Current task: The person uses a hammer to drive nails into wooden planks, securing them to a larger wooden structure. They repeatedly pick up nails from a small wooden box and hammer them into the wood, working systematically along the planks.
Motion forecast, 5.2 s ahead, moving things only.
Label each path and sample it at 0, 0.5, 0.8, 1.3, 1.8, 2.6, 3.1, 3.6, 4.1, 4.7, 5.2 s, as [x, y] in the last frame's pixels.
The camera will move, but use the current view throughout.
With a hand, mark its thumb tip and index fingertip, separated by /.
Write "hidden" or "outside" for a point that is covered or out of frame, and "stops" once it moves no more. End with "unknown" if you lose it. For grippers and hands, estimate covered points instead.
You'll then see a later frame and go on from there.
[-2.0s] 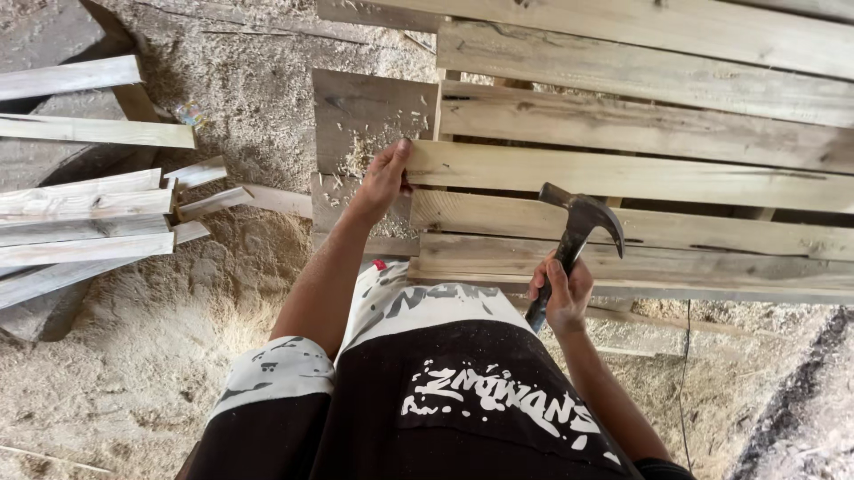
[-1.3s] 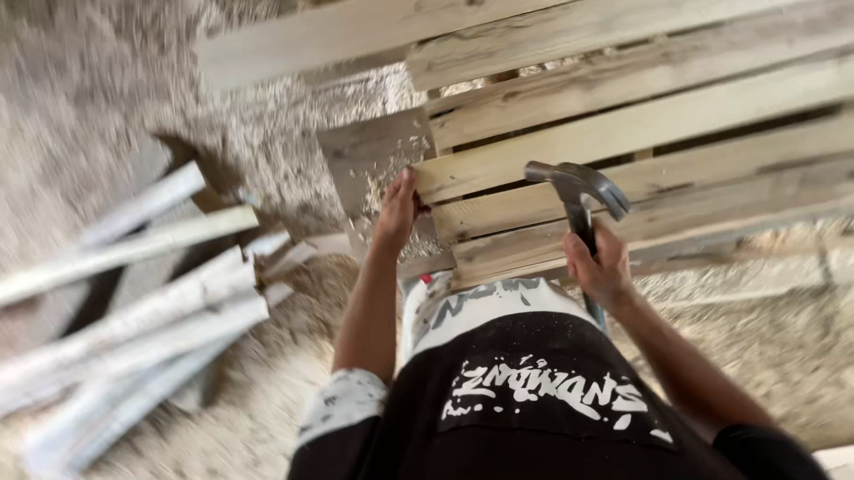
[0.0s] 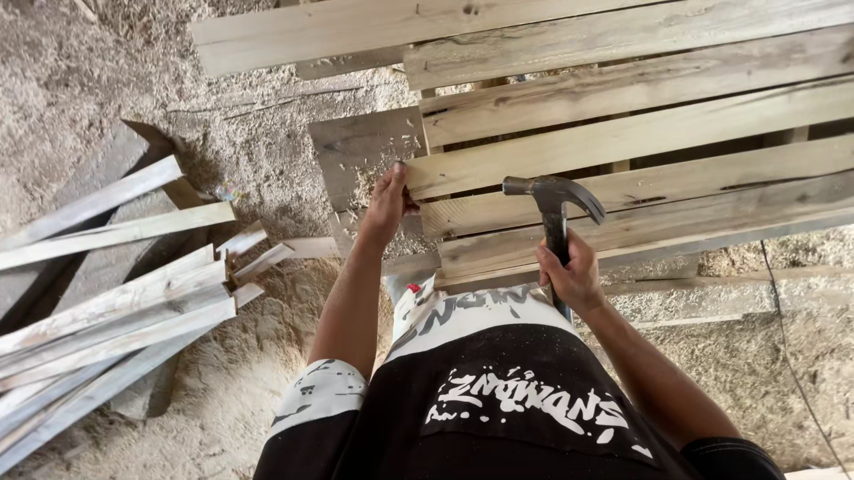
claw hammer with dark handle: [555, 227] [554, 226] [543, 223] [514, 217] [505, 215] [520, 221] [501, 212] [474, 193] [556, 230] [569, 232] [559, 228]
left hand: [396, 165]/[418, 182] [398, 166]/[420, 182] [399, 166]/[419, 183] [398, 164]/[418, 186] [398, 166]/[419, 189] [397, 160]/[415, 190] [395, 162]/[416, 191] [395, 166]/[416, 185] [411, 127]/[412, 128] [427, 121]/[421, 103] [426, 124]/[420, 107]
right hand: [539, 248]/[541, 253] [539, 249]/[543, 256] [537, 245]/[538, 252] [515, 242]/[518, 233] [501, 234]/[507, 231] [505, 233]/[508, 230] [498, 227]/[504, 218] [490, 230]/[499, 219] [546, 255]/[545, 258] [560, 255]/[555, 261] [553, 256]/[550, 259]

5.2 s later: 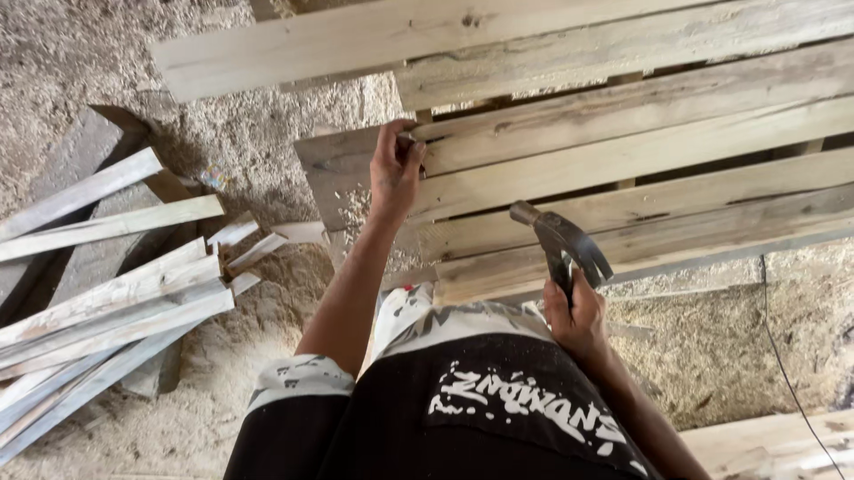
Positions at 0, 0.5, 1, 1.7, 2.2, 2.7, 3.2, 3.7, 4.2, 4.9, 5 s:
claw hammer with dark handle: [559, 256] [560, 259] [549, 260] [553, 248] [547, 221] [526, 212] [510, 197] [516, 202] [513, 207] [471, 183] [477, 174]
right hand: [552, 287]/[549, 286] [547, 289]/[544, 284] [543, 286]/[540, 269] [542, 280]/[539, 281] [539, 251]/[538, 252] [519, 246]/[519, 226] [500, 236]/[503, 222] [505, 238]/[510, 224] [504, 241]/[511, 219] [476, 211]/[488, 203] [480, 213]/[493, 206]

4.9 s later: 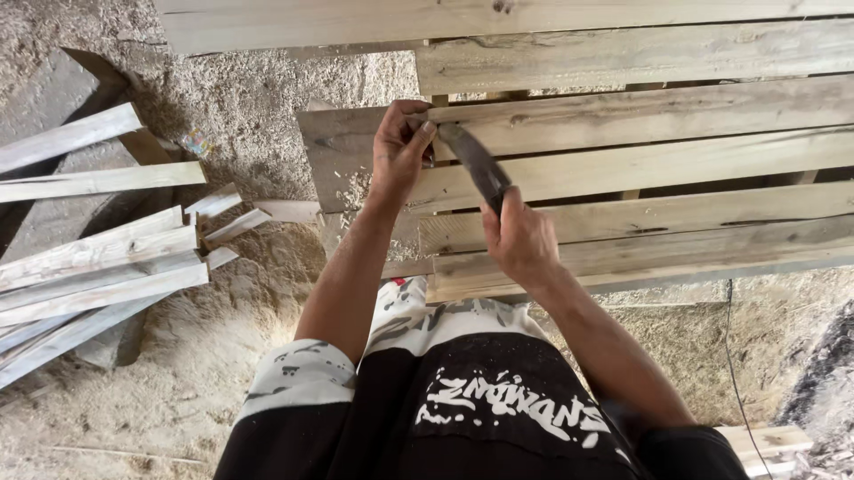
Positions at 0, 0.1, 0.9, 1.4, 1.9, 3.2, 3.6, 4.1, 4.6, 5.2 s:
claw hammer with dark handle: [486, 176] [493, 167] [497, 171] [526, 194] [553, 250] [539, 179] [512, 160] [492, 159] [452, 124] [482, 154]
left hand: [430, 118]/[428, 103] [431, 118]/[428, 102] [433, 120]/[430, 105] [428, 128]/[424, 111] [418, 62]/[421, 62] [427, 78]/[437, 71] [424, 82]/[436, 72] [425, 76]/[437, 66] [419, 85]/[429, 67] [422, 84]/[433, 69]
right hand: [488, 205]/[500, 198] [493, 208]/[506, 201] [491, 198]/[504, 186] [512, 234]/[515, 225] [525, 263]/[526, 268] [511, 192]/[507, 198] [484, 184]/[482, 187] [455, 164]/[470, 157] [440, 164]/[454, 166] [441, 162]/[453, 163]

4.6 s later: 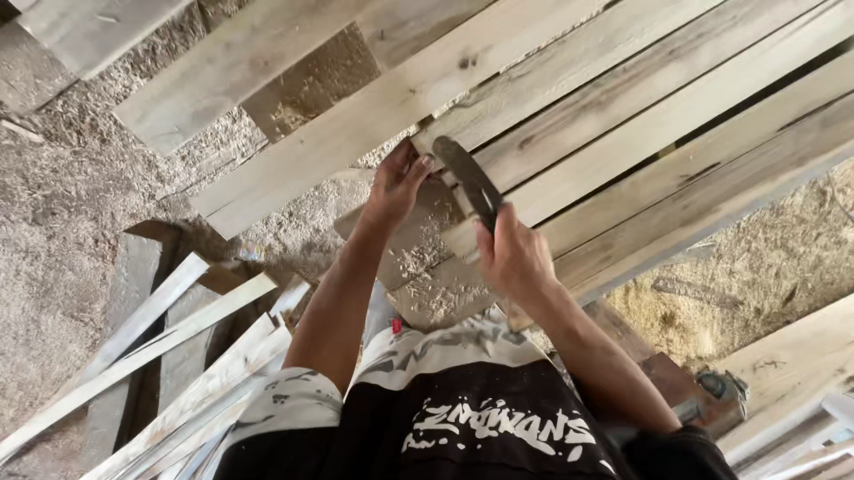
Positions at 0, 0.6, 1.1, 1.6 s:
claw hammer with dark handle: [476, 188] [519, 215] [546, 259] [535, 321]
left hand: [428, 159]/[428, 134] [432, 159]/[434, 136] [428, 153]/[427, 139] [427, 148]/[411, 144]
right hand: [482, 228]/[493, 221] [486, 239]/[496, 232] [523, 283]/[527, 276] [504, 340]/[509, 339]

